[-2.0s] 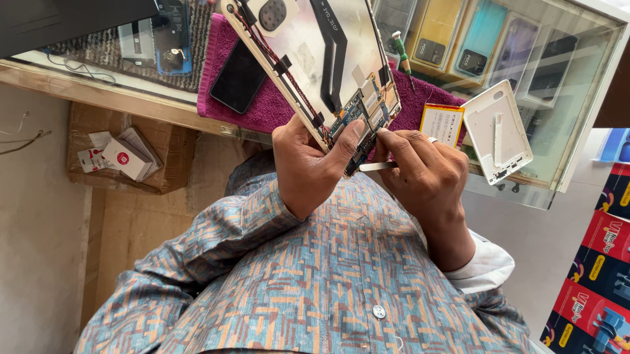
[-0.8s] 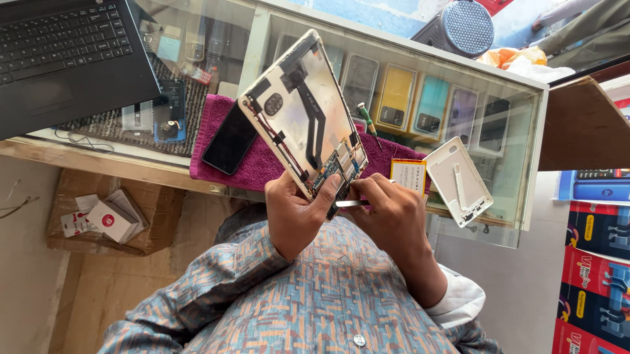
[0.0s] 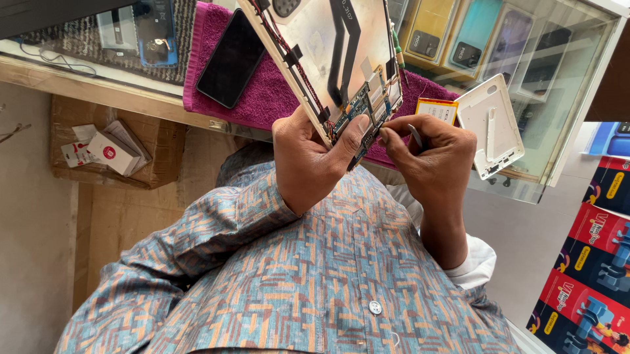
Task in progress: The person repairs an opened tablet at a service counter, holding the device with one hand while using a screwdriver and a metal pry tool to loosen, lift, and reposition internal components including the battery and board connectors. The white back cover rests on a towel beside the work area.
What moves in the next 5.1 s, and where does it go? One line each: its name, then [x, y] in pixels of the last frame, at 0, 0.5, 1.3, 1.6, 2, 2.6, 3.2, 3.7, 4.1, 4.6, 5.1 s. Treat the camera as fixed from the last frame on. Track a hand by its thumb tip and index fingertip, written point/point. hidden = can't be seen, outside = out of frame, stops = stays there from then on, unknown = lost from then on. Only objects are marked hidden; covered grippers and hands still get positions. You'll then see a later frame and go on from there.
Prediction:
opened white tablet: [331, 57] [339, 60] [341, 56] [335, 58] [325, 54] [301, 52] [312, 55] [321, 63] [326, 65] [327, 70] [328, 74]
flat metal pry tool: [416, 137] [412, 137] [406, 133] [413, 134] [420, 132] [415, 126] [420, 133] [413, 161] [382, 163] [378, 168] [387, 164]
left hand: [363, 117]/[355, 104] [366, 129]/[359, 119] [366, 125]/[362, 110] [364, 122]/[357, 108] [352, 112]/[345, 104] [327, 96]/[324, 83] [326, 98]/[329, 83] [336, 107]/[335, 94] [342, 113]/[340, 100] [343, 120]/[343, 107] [341, 123]/[341, 111]
right hand: [386, 128]/[389, 126] [384, 128]/[387, 127] [387, 127]/[392, 126] [388, 130]/[390, 129] [394, 136]/[394, 135] [398, 103]/[399, 103] [406, 120]/[407, 121] [383, 138]/[390, 138] [372, 156]/[373, 140] [376, 168]/[370, 150] [369, 162]/[372, 150]

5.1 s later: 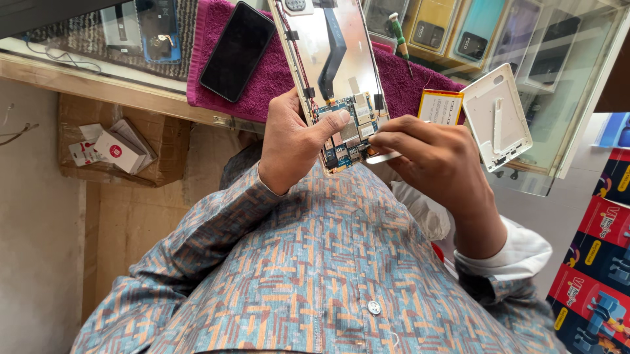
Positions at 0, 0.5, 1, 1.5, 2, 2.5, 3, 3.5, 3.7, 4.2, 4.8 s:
opened white tablet: [331, 65] [330, 66] [328, 63] [325, 60] [329, 56] [334, 57] [332, 52] [284, 64] [286, 77] [324, 88] [326, 82]
flat metal pry tool: [392, 155] [396, 171] [391, 176] [399, 173] [415, 154] [423, 147] [429, 151] [413, 111] [409, 103] [416, 101] [416, 101]
green screwdriver: [402, 42] [402, 42] [402, 42] [402, 42] [402, 42] [402, 42] [402, 42] [402, 42] [402, 42] [418, 64] [441, 93]
left hand: [344, 114]/[345, 102] [345, 110]/[346, 98] [344, 106]/[345, 94] [340, 102]/[341, 92] [344, 101]/[343, 90] [349, 104]/[347, 91] [345, 99]/[344, 84] [296, 98]/[293, 86] [298, 103]/[296, 92] [347, 95]/[346, 83] [353, 88]/[351, 81]
right hand: [373, 154]/[376, 141] [376, 162]/[378, 145] [376, 145]/[380, 142] [385, 140]/[390, 143] [370, 149]/[379, 122] [380, 144]/[385, 125] [394, 142]/[408, 120] [402, 111]/[413, 90] [401, 100]/[415, 77] unknown

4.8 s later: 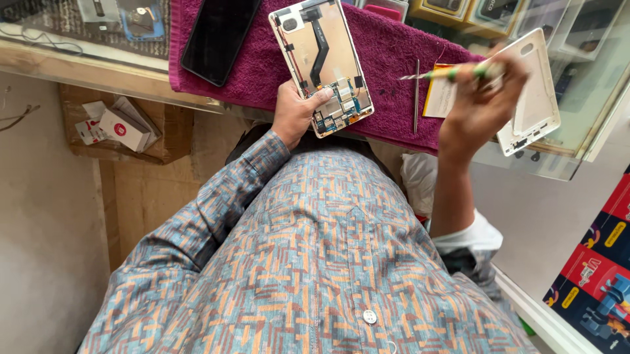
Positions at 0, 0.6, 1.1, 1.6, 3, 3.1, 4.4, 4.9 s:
green screwdriver: [453, 74] [401, 125] [392, 117] [390, 115] [373, 113] [372, 113] [376, 111] [378, 112]
right hand: [469, 41]/[508, 28] [403, 125]/[417, 109] [394, 113]/[406, 99] [391, 108]/[402, 92] [362, 113]/[379, 111] [363, 113]/[379, 111] [369, 115]/[375, 108] [372, 115]/[378, 109]

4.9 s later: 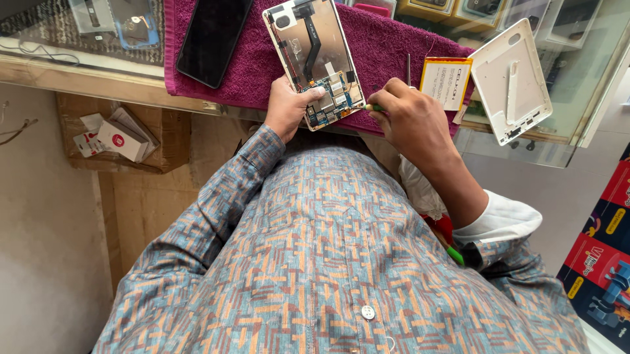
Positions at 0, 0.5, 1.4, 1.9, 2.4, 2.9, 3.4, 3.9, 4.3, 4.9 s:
green screwdriver: [372, 107] [467, 115] [486, 127] [496, 129] [393, 131] [384, 108] [384, 104] [375, 125] stops
left hand: [339, 72]/[334, 56] [337, 76]/[336, 56] [334, 76]/[330, 59] [338, 76]/[335, 58] [343, 80]/[338, 58] [338, 89]/[333, 57] [334, 88]/[330, 62] [331, 85]/[329, 63] stops
right hand: [366, 110]/[372, 104] [458, 99]/[467, 99] [478, 119]/[505, 77] [492, 122]/[511, 92] [389, 132]/[395, 123] [378, 111]/[383, 100] [377, 107]/[382, 97] [370, 127]/[373, 116] stops

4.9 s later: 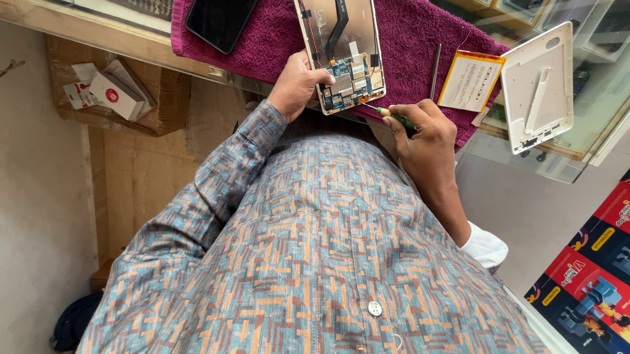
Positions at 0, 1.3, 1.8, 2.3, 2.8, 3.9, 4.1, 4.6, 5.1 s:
green screwdriver: [391, 115] [385, 122] [374, 116] [371, 113] [361, 105] [355, 102] stops
left hand: [350, 67]/[349, 44] [351, 67]/[353, 44] [351, 67]/[354, 44] [352, 67]/[355, 42] [344, 33]/[350, 35] outside/[359, 21] stops
right hand: [385, 117]/[390, 106] [381, 123]/[388, 112] [369, 121]/[375, 112] [367, 117]/[372, 109] [352, 114]/[372, 110] [352, 116]/[358, 96] [352, 113]/[359, 95] [352, 117]/[360, 98] [354, 120]/[364, 103]

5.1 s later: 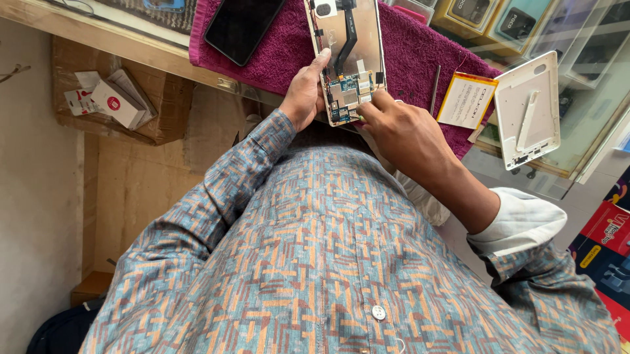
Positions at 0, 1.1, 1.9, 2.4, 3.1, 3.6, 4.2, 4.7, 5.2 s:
green screwdriver: [360, 118] [443, 129] [502, 153] [504, 155] [424, 142] [394, 139] [394, 140] [395, 135] [395, 134]
left hand: [339, 17]/[368, 38] [343, 21]/[364, 35] [347, 38]/[360, 46] [353, 42]/[362, 49] [372, 61]/[371, 48] [369, 72]/[367, 45] stops
right hand: [358, 132]/[369, 117] [441, 125]/[452, 123] [502, 146]/[524, 120] [502, 146]/[521, 113] [427, 135]/[426, 118] [389, 135]/[392, 129] [385, 133]/[388, 125] [385, 129]/[388, 122] [384, 126]/[389, 116]

